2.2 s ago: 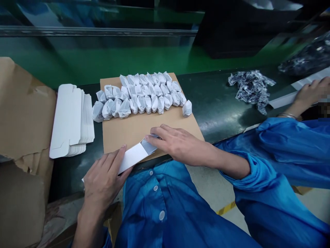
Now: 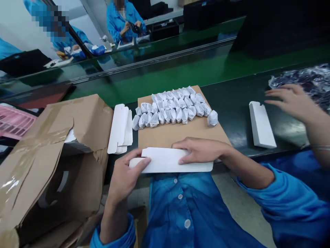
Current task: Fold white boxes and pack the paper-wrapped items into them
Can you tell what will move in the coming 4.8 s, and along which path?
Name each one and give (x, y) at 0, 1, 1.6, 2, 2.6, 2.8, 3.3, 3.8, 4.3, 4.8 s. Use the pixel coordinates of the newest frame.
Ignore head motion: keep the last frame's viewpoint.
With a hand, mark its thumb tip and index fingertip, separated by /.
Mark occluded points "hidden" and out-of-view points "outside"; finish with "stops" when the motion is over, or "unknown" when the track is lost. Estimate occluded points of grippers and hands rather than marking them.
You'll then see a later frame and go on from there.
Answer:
white cardboard box: (170, 160) (150, 149) (159, 160) (163, 162) (164, 163) (163, 165) (164, 166) (166, 166) (166, 156) (168, 156)
left hand: (148, 158)/(139, 146) (164, 163)/(138, 141) (171, 162)/(159, 148) (173, 164)/(163, 148) (176, 165)/(156, 150) (175, 166)/(145, 147) (175, 167)/(152, 144) (176, 168)/(154, 143) (153, 145)/(140, 133) (168, 162)/(170, 151)

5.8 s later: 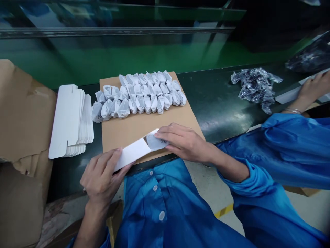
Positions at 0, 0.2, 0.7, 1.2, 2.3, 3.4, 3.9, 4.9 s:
white cardboard box: (126, 156) (125, 159) (128, 157) (134, 158) (230, 120) stops
white cardboard box: (62, 121) (62, 121) (62, 121) (62, 121) (62, 114) (137, 128) (124, 157) (130, 140)
left hand: (128, 161)/(122, 149) (130, 162)/(124, 149) (133, 157)/(127, 149) (136, 157)/(131, 149) (74, 131)/(72, 124) (84, 132)/(58, 114) (100, 156)/(105, 158) (130, 172)/(95, 140)
right hand: (164, 147)/(151, 140) (165, 144)/(149, 138) (162, 150)/(152, 122) (168, 149)/(152, 131) unknown

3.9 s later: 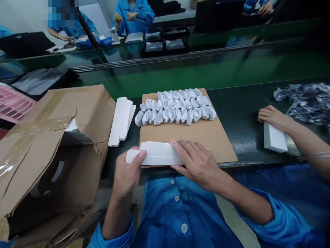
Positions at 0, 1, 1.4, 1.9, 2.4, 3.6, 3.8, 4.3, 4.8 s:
white cardboard box: (162, 154) (169, 140) (165, 160) (166, 163) (169, 162) (165, 145) (165, 148) (162, 149) (163, 153)
paper-wrapped item: (211, 112) (211, 112) (211, 112) (211, 112) (211, 112) (211, 112) (216, 125) (211, 132) (190, 146)
left hand: (146, 149)/(146, 152) (168, 165)/(145, 136) (171, 160)/(160, 143) (170, 162)/(163, 148) (174, 168)/(156, 141) (164, 163)/(167, 142) (163, 158)/(167, 144) (156, 157)/(159, 144) (160, 160)/(160, 146)
right hand: (175, 164)/(172, 141) (181, 155)/(184, 136) (173, 155)/(165, 144) (165, 151)/(164, 145) (169, 160)/(162, 157) (233, 133)/(226, 124) (215, 132)/(216, 124) (209, 136)/(208, 126) (190, 156)/(183, 145)

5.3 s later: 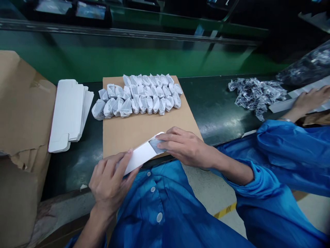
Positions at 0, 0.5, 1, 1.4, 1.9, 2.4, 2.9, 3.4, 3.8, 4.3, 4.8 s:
white cardboard box: (134, 158) (132, 163) (128, 167) (125, 167) (126, 164) (158, 134) (222, 110) stops
paper-wrapped item: (157, 145) (163, 154) (161, 153) (154, 152) (149, 152) hidden hidden hidden hidden hidden hidden
white cardboard box: (63, 115) (63, 115) (63, 115) (63, 115) (63, 115) (63, 115) (61, 101) (144, 154) (148, 154) (154, 151) (154, 149)
left hand: (135, 163)/(130, 150) (151, 160)/(148, 150) (141, 160)/(145, 155) (143, 157)/(147, 153) (142, 154)/(145, 140) (145, 127)/(136, 106) (70, 116)/(67, 111) (111, 165)/(88, 144) (128, 161)/(130, 154) (130, 154)/(131, 152) (131, 151)/(131, 150)
right hand: (169, 148)/(160, 147) (169, 179)/(165, 167) (171, 176)/(166, 168) (163, 173)/(155, 164) (158, 167)/(147, 152) (179, 126)/(179, 107) (188, 106)/(187, 98) (149, 162)/(146, 155) (154, 162)/(146, 142) (161, 154)/(151, 140) (161, 151)/(152, 139)

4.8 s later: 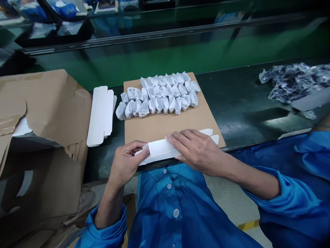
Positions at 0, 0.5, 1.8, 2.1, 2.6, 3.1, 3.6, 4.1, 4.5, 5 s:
white cardboard box: (170, 148) (153, 135) (153, 159) (162, 158) (158, 159) (161, 163) (159, 133) (152, 142) (147, 145) (146, 145)
paper-wrapped item: (193, 99) (193, 99) (193, 99) (193, 99) (193, 99) (193, 99) (193, 99) (197, 97) (200, 116) (200, 116)
left hand: (148, 149)/(149, 148) (165, 161)/(133, 132) (166, 162)/(151, 145) (167, 161)/(158, 145) (168, 158)/(147, 130) (166, 159)/(153, 136) (156, 140)/(139, 119) (162, 146)/(158, 129) (169, 144)/(176, 136) (163, 146)/(173, 147)
right hand: (178, 151)/(168, 139) (169, 149)/(166, 138) (170, 169)/(157, 147) (175, 120)/(171, 130) (159, 147)/(155, 144) (161, 159)/(151, 149) (174, 155)/(165, 136) (196, 102)/(197, 100) (212, 111)/(199, 108) (203, 117)/(194, 114)

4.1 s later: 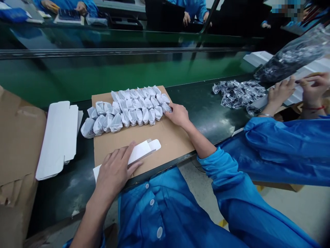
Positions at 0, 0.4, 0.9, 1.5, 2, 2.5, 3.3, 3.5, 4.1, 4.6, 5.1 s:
white cardboard box: (127, 158) (122, 163) (121, 162) (116, 163) (117, 167) (195, 116) (201, 119) (201, 119) (201, 119) hidden hidden
paper-wrapped item: (167, 109) (168, 127) (168, 127) (158, 143) (148, 155) hidden hidden hidden hidden hidden hidden
white cardboard box: (53, 140) (53, 140) (53, 140) (53, 140) (53, 140) (53, 127) (92, 124) (123, 153) (144, 166) (148, 164) (125, 166)
left hand: (138, 160)/(133, 143) (145, 156)/(152, 147) (139, 160)/(151, 158) (138, 162)/(149, 159) (139, 164)/(144, 156) (85, 143)/(68, 130) (89, 163)/(80, 151) (125, 186)/(103, 171) (122, 180)/(126, 166) (113, 169)/(115, 163) (136, 159)/(109, 143)
right hand: (167, 112)/(168, 110) (181, 120)/(171, 117) (174, 125)/(166, 123) (160, 149)/(157, 137) (149, 156)/(143, 141) (188, 103)/(180, 89) (108, 151)/(109, 134) (127, 158)/(127, 155) (153, 171)/(139, 154) (155, 161)/(144, 152) (131, 183)/(127, 150)

